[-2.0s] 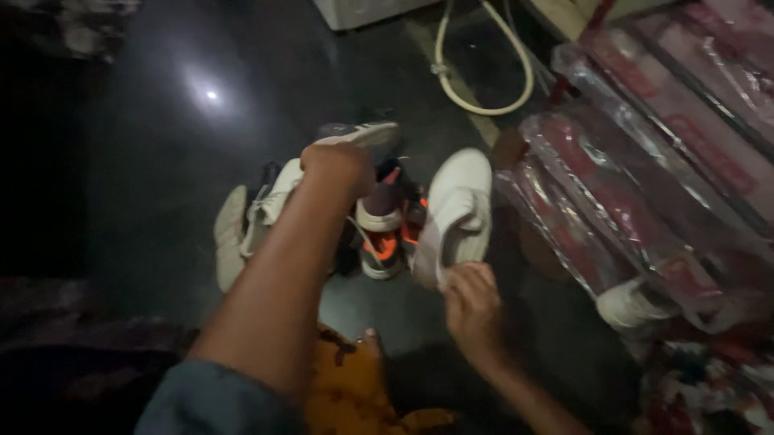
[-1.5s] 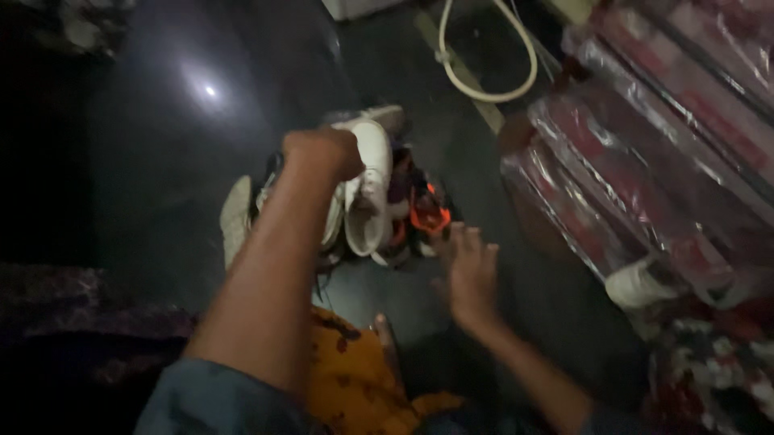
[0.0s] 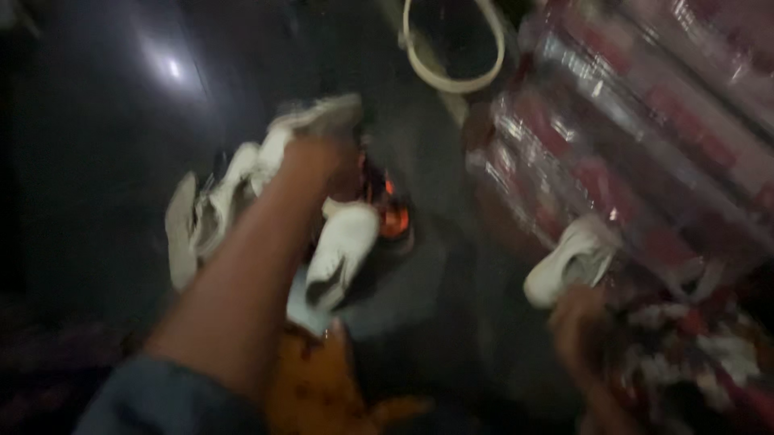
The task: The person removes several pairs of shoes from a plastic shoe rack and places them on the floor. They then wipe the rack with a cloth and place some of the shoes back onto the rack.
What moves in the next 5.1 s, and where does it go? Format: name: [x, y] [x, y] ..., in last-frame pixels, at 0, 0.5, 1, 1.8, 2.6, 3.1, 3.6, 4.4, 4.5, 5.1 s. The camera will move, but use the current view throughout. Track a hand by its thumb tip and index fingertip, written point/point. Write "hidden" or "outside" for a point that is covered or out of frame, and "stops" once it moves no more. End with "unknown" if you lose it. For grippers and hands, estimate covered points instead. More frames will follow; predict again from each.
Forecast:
white lace-up shoe: [572, 261] [350, 199] [320, 179] stops
red, white and grey floral cloth: [695, 360] [695, 360] [695, 360] [750, 406] [702, 356] outside outside outside outside outside
left hand: [343, 190]/[345, 172] [329, 157]/[323, 138] [331, 172]/[320, 159] [458, 233]/[482, 196] [536, 117]/[521, 125] [605, 156]/[615, 176] [464, 101]/[475, 102] [496, 94]/[468, 66] [510, 89]/[485, 62] [587, 114]/[558, 71]
right hand: [561, 303]/[561, 297] [371, 262]/[369, 247] [437, 272]/[442, 232] [603, 318]/[593, 318] [540, 264]/[558, 234] [555, 286]/[583, 223] [765, 266]/[753, 223] outside outside outside

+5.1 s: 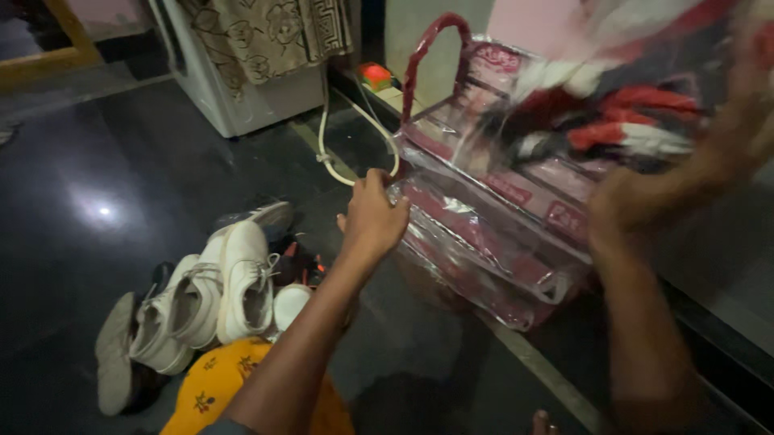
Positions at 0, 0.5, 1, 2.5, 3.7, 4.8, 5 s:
red, white and grey floral cloth: [617, 97] [537, 312] [683, 329] [508, 358] [460, 311] [543, 166] [408, 357]
left hand: [409, 198]/[387, 176] [531, 272]/[524, 236] [604, 247]/[604, 233] [488, 228]/[486, 219] [321, 238]/[323, 239] [308, 259]/[303, 244] [308, 264]/[303, 245]
right hand: [544, 165]/[548, 144] [615, 298]/[600, 258] [585, 342]/[599, 310] [524, 347]/[520, 320] [447, 304]/[440, 296] [464, 229]/[465, 221] [444, 309]/[436, 310]

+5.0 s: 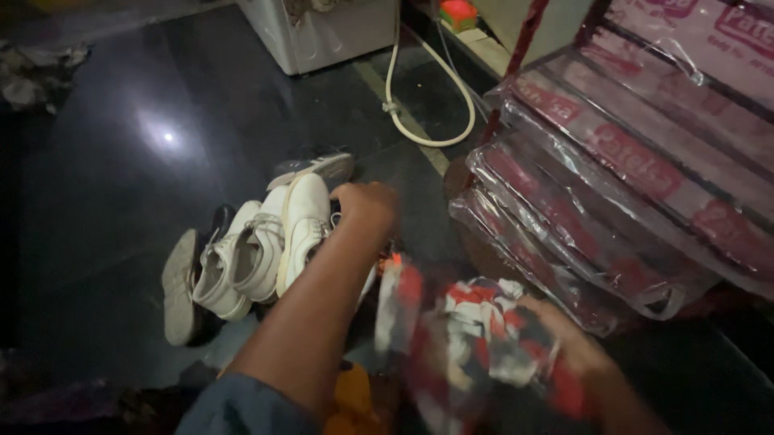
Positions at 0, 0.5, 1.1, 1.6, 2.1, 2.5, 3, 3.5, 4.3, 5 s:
red, white and grey floral cloth: [478, 338] [540, 255] [510, 293] [505, 147] [545, 201] [529, 306] [563, 288] [375, 283] [330, 326] [471, 406]
left hand: [385, 226]/[378, 203] [388, 228]/[382, 206] [386, 238]/[377, 214] [387, 228]/[379, 208] [386, 225]/[379, 203] [381, 224]/[376, 206] [368, 230]/[369, 218] [289, 234]/[275, 232] [254, 265]/[247, 262] [250, 270]/[243, 273]
right hand: [528, 295]/[515, 294] [578, 268]/[579, 265] [507, 299]/[513, 294] [517, 223]/[520, 201] [555, 237]/[560, 216] [572, 265]/[583, 259] [603, 247]/[611, 245] [392, 307]/[392, 297] [346, 289]/[345, 286] [487, 377]/[487, 377]

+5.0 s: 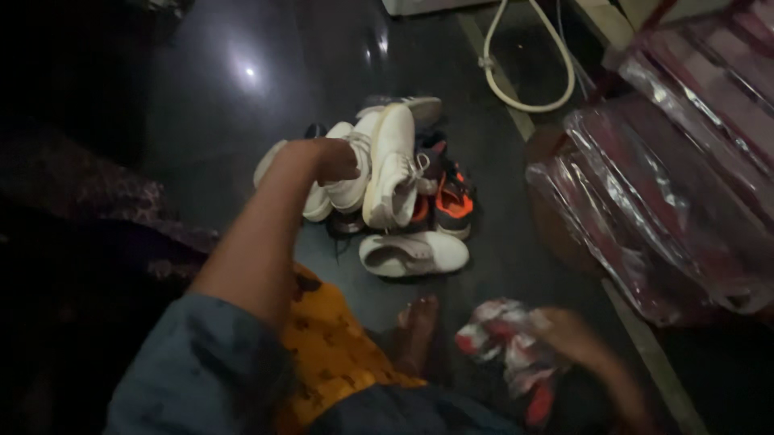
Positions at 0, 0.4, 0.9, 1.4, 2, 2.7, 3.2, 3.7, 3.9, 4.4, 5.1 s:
white leather shoe without laces: [414, 254] [414, 254] [414, 254] [434, 244] [490, 287] [686, 233] [733, 258] [635, 176] [653, 146] outside [753, 1]
red, white and grey floral cloth: [514, 348] [707, 376] [720, 394] [720, 394] [720, 394] [720, 394] [720, 394] [720, 394] [720, 394] hidden hidden
left hand: [349, 176]/[339, 178] [357, 187]/[354, 175] [392, 210]/[391, 195] [385, 219]/[386, 211] [444, 212]/[439, 201] [617, 158]/[633, 181] [689, 194]/[672, 163] [586, 130]/[597, 133] [601, 112]/[591, 105] [604, 110]/[579, 84] [648, 117]/[641, 99]
right hand: [535, 327]/[533, 329] [686, 372]/[697, 366] [435, 289]/[422, 257] [427, 275]/[417, 262] [500, 294]/[494, 274] outside outside [643, 227]/[630, 179] [622, 210]/[616, 172] [713, 109]/[738, 77] [702, 46]/outside

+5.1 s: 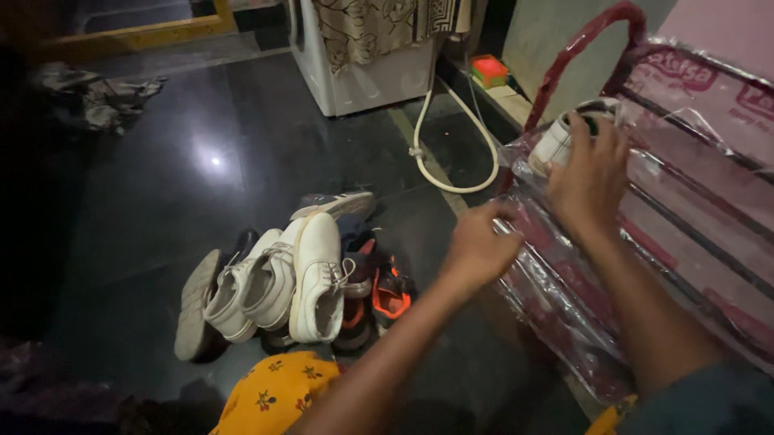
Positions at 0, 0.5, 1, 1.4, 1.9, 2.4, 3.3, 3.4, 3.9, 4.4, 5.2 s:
white leather shoe without laces: [577, 135] [574, 132] [560, 135] stops
white lace-up shoe: [318, 278] [318, 278] [318, 278] [318, 278] [318, 278] [318, 278] [318, 278] [312, 287] [363, 307] [428, 305] [439, 324]
white lace-up shoe: [276, 280] [276, 280] [276, 280] [276, 280] [276, 280] [276, 280] [276, 280] [276, 280] [276, 280] [276, 280] [258, 278]
left hand: [518, 235]/[512, 216] [518, 238]/[518, 228] [521, 244]/[523, 237] [511, 239]/[514, 231] [506, 250]/[501, 242] [341, 273]/[336, 254] [226, 266]/[216, 254] [224, 267]/[213, 257] [228, 268]/[220, 261] [237, 268]/[230, 260] [168, 270]/[161, 261]
right hand: [554, 168]/[578, 121] [546, 167]/[581, 162] [545, 184]/[551, 152] [525, 222]/[541, 167] [521, 244]/[512, 224] [425, 338]/[403, 329] [315, 346]/[317, 302] [322, 335]/[320, 293] [389, 332]/[374, 299] [431, 341]/[418, 318] [246, 340]/[236, 310]

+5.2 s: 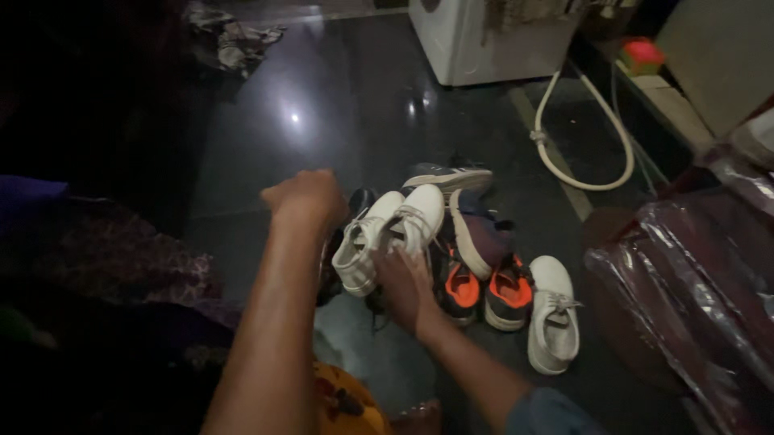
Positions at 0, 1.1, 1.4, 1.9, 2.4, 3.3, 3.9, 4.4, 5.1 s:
white lace-up shoe: [412, 226] [440, 286] [440, 286] [440, 286] [440, 286] [538, 384] [520, 413] [529, 427] [538, 433]
white lace-up shoe: [365, 244] [378, 230] [381, 242] [437, 273] [546, 321] [639, 424] [625, 407] [615, 430] outside
left hand: [336, 202]/[324, 192] [365, 205]/[356, 195] [364, 205]/[360, 197] [383, 212]/[369, 199] [379, 223]/[372, 215] [518, 434]/[495, 363] [505, 428]/[467, 383] [497, 421]/[487, 406] outside/[522, 408]
right hand: [381, 285]/[375, 253] [346, 267]/[339, 252] [367, 282]/[366, 275] [424, 354]/[416, 341] [537, 407]/[528, 388] outside outside outside outside

